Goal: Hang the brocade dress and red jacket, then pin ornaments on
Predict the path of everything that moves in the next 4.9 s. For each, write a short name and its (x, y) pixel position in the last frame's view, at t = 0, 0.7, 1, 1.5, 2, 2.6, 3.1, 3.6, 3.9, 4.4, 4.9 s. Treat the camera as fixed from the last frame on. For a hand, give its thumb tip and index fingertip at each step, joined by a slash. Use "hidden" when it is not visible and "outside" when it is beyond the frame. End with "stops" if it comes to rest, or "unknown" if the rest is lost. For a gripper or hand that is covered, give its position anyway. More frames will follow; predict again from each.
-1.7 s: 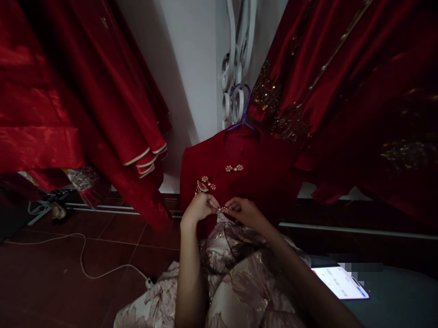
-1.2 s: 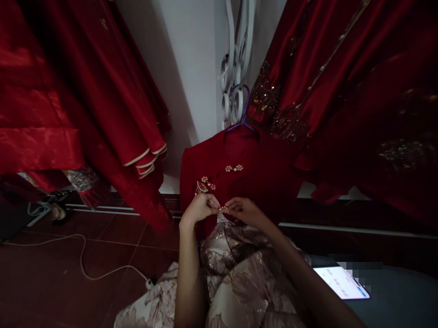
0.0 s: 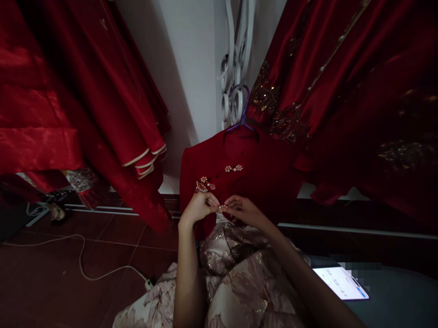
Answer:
red jacket with gold clasps: (240, 179) (240, 178) (240, 179) (241, 179) (241, 179) (247, 181) (250, 181) (250, 190) (246, 155) (242, 159) (197, 219)
pink and gold brocade dress: (233, 278) (233, 278) (233, 278) (233, 278) (233, 278) (233, 278) (233, 278) (233, 278) (233, 278) (233, 278) (249, 268)
left hand: (224, 212)/(220, 207) (223, 211)/(219, 208) (223, 210)/(217, 206) (206, 183)/(208, 185) (209, 185)/(210, 185) (242, 172)/(237, 168) (239, 171)/(236, 170) (209, 158)/(211, 140) (190, 159)/(193, 145) (186, 166)/(190, 165) (191, 151)/(197, 152)
right hand: (223, 210)/(226, 206) (222, 212)/(225, 208) (225, 211)/(227, 207) (239, 220)/(236, 215) (236, 223)/(234, 218) (249, 234)/(245, 227) (248, 217)/(244, 215) (240, 149)/(249, 142) (257, 150)/(275, 148) (273, 156)/(287, 158) (291, 153)/(287, 151)

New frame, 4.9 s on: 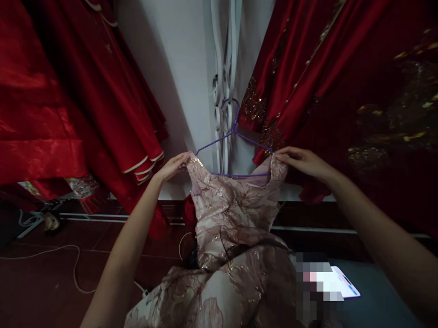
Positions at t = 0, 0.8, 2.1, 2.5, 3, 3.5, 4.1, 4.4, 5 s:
red jacket with gold clasps: (190, 213) (190, 213) (190, 213) (190, 213) (190, 213) (190, 213) (190, 213) (186, 209) (176, 200)
left hand: (188, 157)/(193, 158) (227, 188)/(224, 188) (267, 211)/(262, 202) (206, 176)/(207, 175) (178, 174)/(180, 174) (177, 169)/(180, 168) (184, 166)/(189, 171) unknown
right hand: (278, 158)/(275, 156) (282, 184)/(279, 184) (288, 159)/(290, 158) (282, 155)/(288, 159) (282, 154)/(288, 156) (281, 154)/(287, 156) (274, 156)/(281, 160) stops

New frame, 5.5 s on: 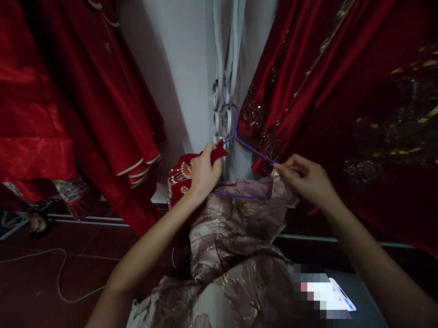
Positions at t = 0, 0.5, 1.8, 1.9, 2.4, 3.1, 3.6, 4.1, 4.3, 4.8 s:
red jacket with gold clasps: (183, 182) (188, 205) (200, 203) (200, 202) (188, 203) (227, 170) (229, 174) (225, 175) (224, 172) (234, 183)
left hand: (214, 156)/(217, 153) (206, 165)/(203, 169) (205, 167)/(194, 174) (205, 166)/(197, 174) (204, 165)/(198, 174) (205, 166)/(201, 172) (209, 169)/(207, 172) (210, 167)/(208, 167) (203, 163)/(201, 159) (221, 194)/(222, 198)
right hand: (275, 167)/(284, 171) (273, 170)/(282, 176) (241, 174)/(242, 179) (229, 174)/(228, 178) (218, 176)/(214, 183) (299, 156)/(297, 152) (297, 184)/(292, 175) (235, 169)/(239, 155) (252, 182)/(252, 171) (239, 201)/(244, 184)

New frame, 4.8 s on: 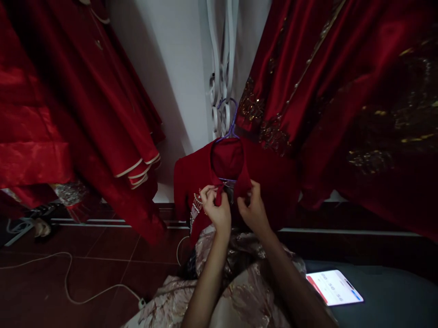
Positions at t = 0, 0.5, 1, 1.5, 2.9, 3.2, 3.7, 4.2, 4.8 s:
red jacket with gold clasps: (236, 180) (234, 180) (233, 185) (234, 189) (233, 177) (234, 181) (232, 185) (236, 185) (236, 188)
left hand: (223, 192)/(224, 196) (231, 194)/(225, 187) (230, 196)/(226, 186) (229, 199)/(231, 186) (234, 188)/(235, 186) (234, 190)/(238, 187) (235, 219)/(236, 217) (278, 227)/(259, 200) (229, 190)/(228, 181)
right hand: (241, 198)/(246, 180) (238, 200)/(240, 184) (235, 192)/(232, 180) (237, 184)/(228, 177) (238, 186)/(236, 168) (236, 185)/(235, 165) (251, 205)/(252, 197) (280, 198)/(275, 194) (257, 195)/(259, 179)

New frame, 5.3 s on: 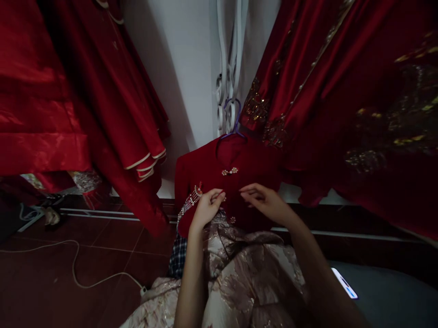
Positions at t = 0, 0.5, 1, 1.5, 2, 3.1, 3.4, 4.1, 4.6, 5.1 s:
left hand: (227, 196)/(228, 194) (213, 194)/(210, 192) (207, 194)/(202, 189) (207, 192)/(205, 187) (206, 193)/(205, 189) (207, 217)/(210, 213) (209, 212)/(210, 209) (214, 211)/(214, 209) (210, 209)/(213, 209) (205, 221)/(206, 209)
right hand: (243, 195)/(242, 190) (224, 199)/(230, 196) (220, 195)/(220, 191) (212, 187)/(212, 185) (211, 188)/(210, 186) (223, 222)/(225, 217) (221, 216)/(225, 212) (217, 205)/(217, 204) (217, 206)/(215, 204) (223, 204)/(218, 203)

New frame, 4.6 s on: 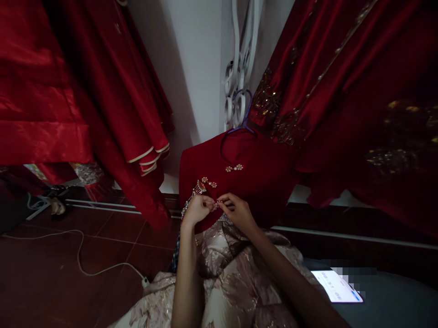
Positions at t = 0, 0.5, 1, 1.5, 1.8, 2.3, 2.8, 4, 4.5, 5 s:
left hand: (213, 207)/(217, 207) (208, 218)/(209, 206) (212, 212)/(213, 206) (215, 211)/(213, 210) (216, 212)/(213, 209) (218, 210)/(213, 207) (217, 204)/(213, 200) (223, 183)/(221, 184) (241, 172)/(239, 169) (240, 169)/(238, 169)
right hand: (221, 204)/(219, 202) (228, 202)/(223, 200) (240, 195)/(236, 192) (219, 211)/(220, 205) (217, 208)/(218, 205) (219, 208)/(220, 206) (234, 214)/(232, 210) (244, 227)/(239, 223) (244, 227)/(239, 223) (241, 217)/(236, 209)

